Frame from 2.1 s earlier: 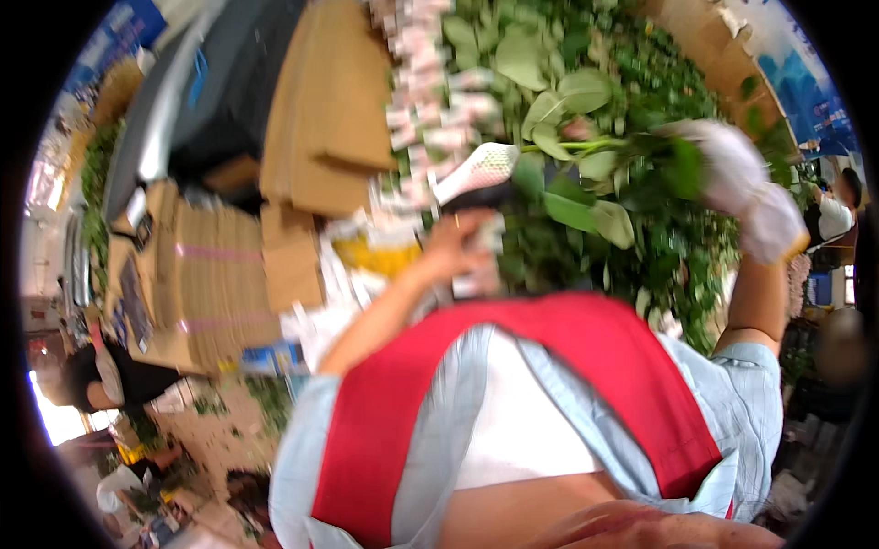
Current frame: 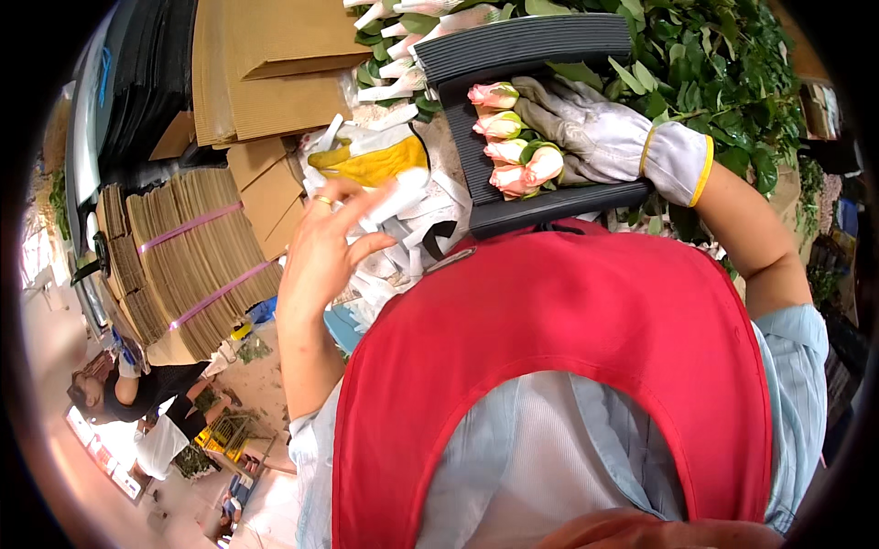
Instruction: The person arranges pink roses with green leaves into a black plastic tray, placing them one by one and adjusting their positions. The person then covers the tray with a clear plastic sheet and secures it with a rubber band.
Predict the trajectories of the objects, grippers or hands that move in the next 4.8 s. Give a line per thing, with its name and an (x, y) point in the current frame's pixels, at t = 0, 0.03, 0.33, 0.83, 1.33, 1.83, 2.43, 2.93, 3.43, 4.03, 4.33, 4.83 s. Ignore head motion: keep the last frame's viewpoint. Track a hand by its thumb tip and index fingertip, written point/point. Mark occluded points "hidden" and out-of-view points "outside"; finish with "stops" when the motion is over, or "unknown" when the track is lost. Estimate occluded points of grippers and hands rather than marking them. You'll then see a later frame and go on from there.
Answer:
pink rose with leafy stem: (544, 165) (542, 166) (562, 106) (489, 12) (489, 12) (489, 12) (492, 8) (489, 52) (485, 91) (469, 102) (462, 105) (462, 105)
pink rose with leafy stem: (494, 95) (494, 95) (494, 95) (494, 95) (494, 95) (491, 110) (497, 123) (490, 129) (484, 128) (476, 126) stops
pink rose with leafy stem: (499, 125) (499, 125) (499, 125) (490, 124) (495, 140) (496, 139) (499, 143) (490, 146) stops
left hand: (431, 238)/(442, 194) (419, 225)/(421, 179) (511, 199)/(511, 152) (506, 196)/(502, 156) (506, 191)/(504, 160) (505, 177)/(512, 146) (496, 150)/(500, 102) (497, 155)/(501, 113) (495, 148)/(502, 114) (456, 153)/(445, 122) (330, 231)/(325, 227) (304, 192)/(275, 176)
right hand: (549, 160)/(507, 100) (550, 160)/(507, 99) (571, 85)/(550, 60) (537, 160)/(535, 147) (530, 140)/(526, 122) (521, 113)/(525, 99) (551, 2)/(573, 4) outside (496, 96)/(517, 91) (516, 117)/(491, 88) (525, 112)/(499, 81) (548, 118)/(510, 79)

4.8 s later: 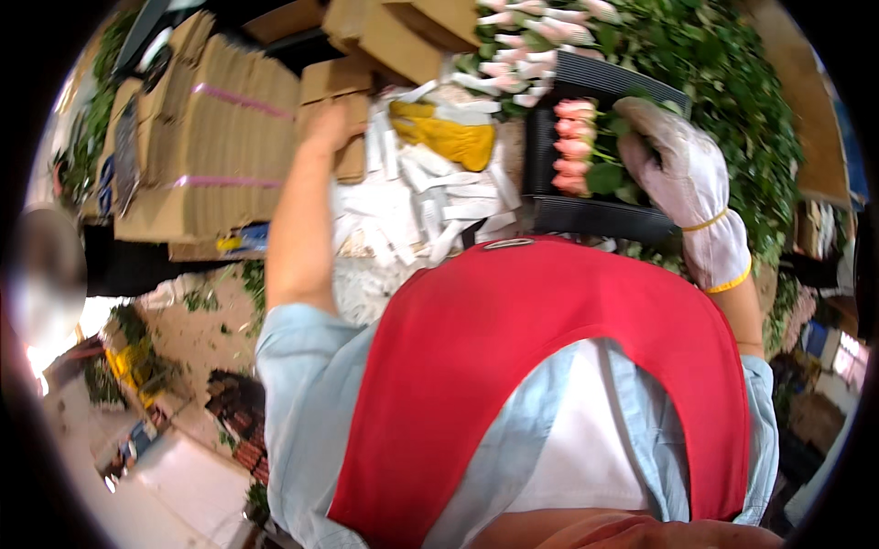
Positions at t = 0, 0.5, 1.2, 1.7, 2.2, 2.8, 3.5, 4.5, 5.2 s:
small brown cardboard piece: (343, 144) (647, 171) (605, 159) (589, 177) hidden hidden hidden hidden hidden
black corrugated wrapper with clear plastic: (604, 148) (604, 148) (608, 171) (616, 184) (589, 166) (595, 152) (590, 152) (594, 158) (580, 151)
gray metal stapler: hidden hidden hidden hidden hidden hidden (407, 196) (523, 157) (513, 213)
left hand: (363, 130)/(343, 103) (499, 104)/(491, 99) (568, 187)/(596, 145) (548, 173)/(586, 143) (550, 163)/(583, 102) (581, 163)/(581, 139) (416, 231)/(382, 214) (511, 181)/(515, 140) (483, 226)/(499, 185)
right hand: (639, 139)/(629, 103) (637, 154)/(618, 138) (635, 109)/(628, 80) (661, 233)/(649, 228) (588, 138)/(595, 117) (622, 175)/(614, 114) (575, 124)/(580, 110) (582, 130)/(573, 104) (597, 113)/(579, 95)

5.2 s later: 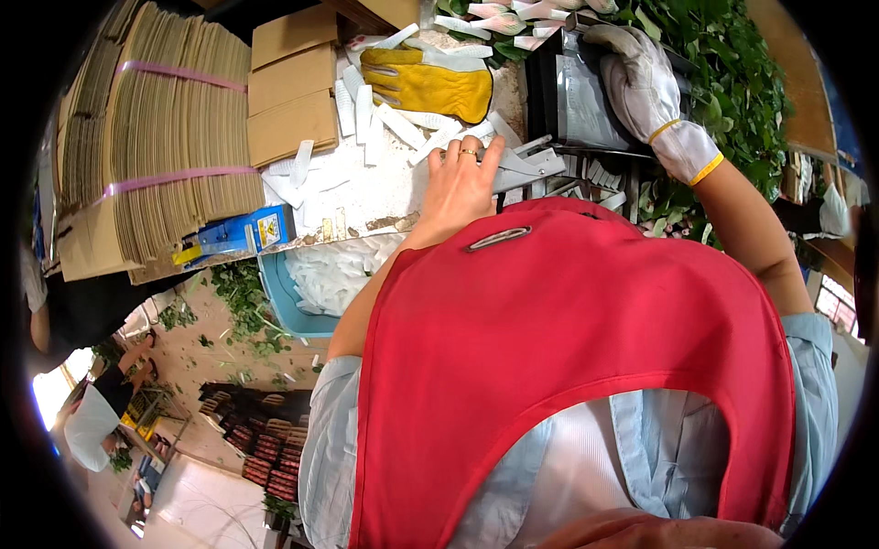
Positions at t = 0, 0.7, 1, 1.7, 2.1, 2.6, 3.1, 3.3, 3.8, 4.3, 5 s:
black corrugated wrapper with clear plastic: (597, 96) (601, 107) (599, 108) (601, 110) (614, 99) (599, 99) (597, 106) (599, 107) (601, 87) (627, 97) (619, 106)
gray metal stapler: (519, 169) (499, 175) (485, 179) (463, 90) (492, 57) (659, 59) (661, 127) (672, 123) (672, 96) (700, 97) (433, 122)
left hand: (484, 186)/(500, 138) (472, 162)/(493, 142) (449, 142)/(477, 120) (465, 90)/(479, 44) (574, 40)/(581, 42) (634, 121)/(643, 73) (634, 120)/(649, 87) (637, 119)/(649, 84) (635, 105)/(640, 69) (563, 73)/(571, 39) (343, 233)/(307, 227)
right hand: (614, 55)/(595, 35) (615, 62)/(594, 40) (615, 62)/(594, 40) (605, 74)/(587, 50) (637, 48)/(628, 21) (732, 133)/(713, 72) (728, 147)/(707, 119) (724, 149)/(701, 115) (725, 144)/(701, 111) (757, 144)/(742, 121) (443, 161)/(439, 157)

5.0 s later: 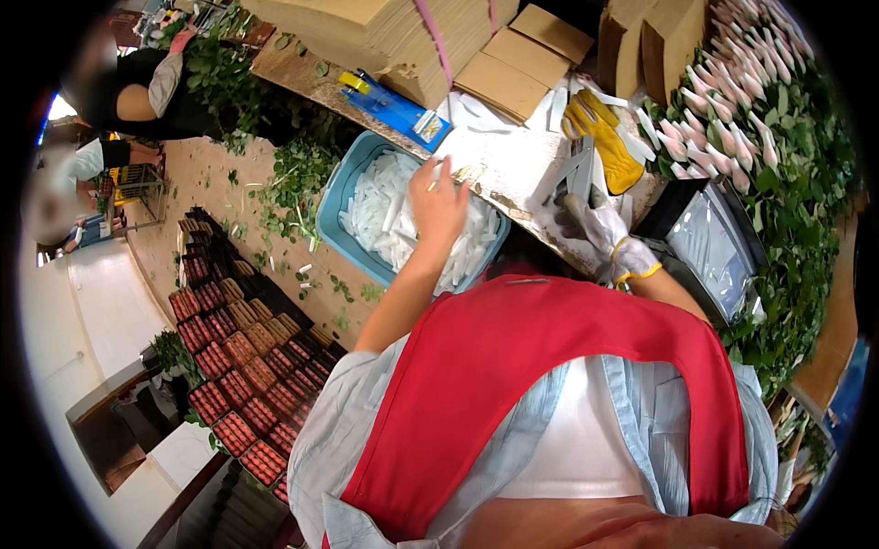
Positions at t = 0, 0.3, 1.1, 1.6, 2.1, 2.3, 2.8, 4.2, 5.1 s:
black corrugated wrapper with clear plastic: (707, 250) (707, 250) (707, 250) (707, 250) (707, 250) (707, 250) (707, 250) (707, 250) (692, 207)
left hand: (465, 185)/(447, 157) (495, 157)/(480, 132) (431, 141)/(435, 141) (774, 254)/(775, 246) (792, 286)/(795, 287) (776, 244)/(766, 238) (707, 230)/(706, 216) (441, 144)/(447, 144) (637, 140)/(632, 122)
right hand: (573, 198)/(567, 194) (549, 213)/(561, 212) (543, 229)/(537, 227) (663, 316)/(673, 309) (774, 276)/(769, 269) (733, 268)/(732, 261) (766, 387)/(780, 372) (483, 174)/(494, 186) (676, 228)/(683, 208)

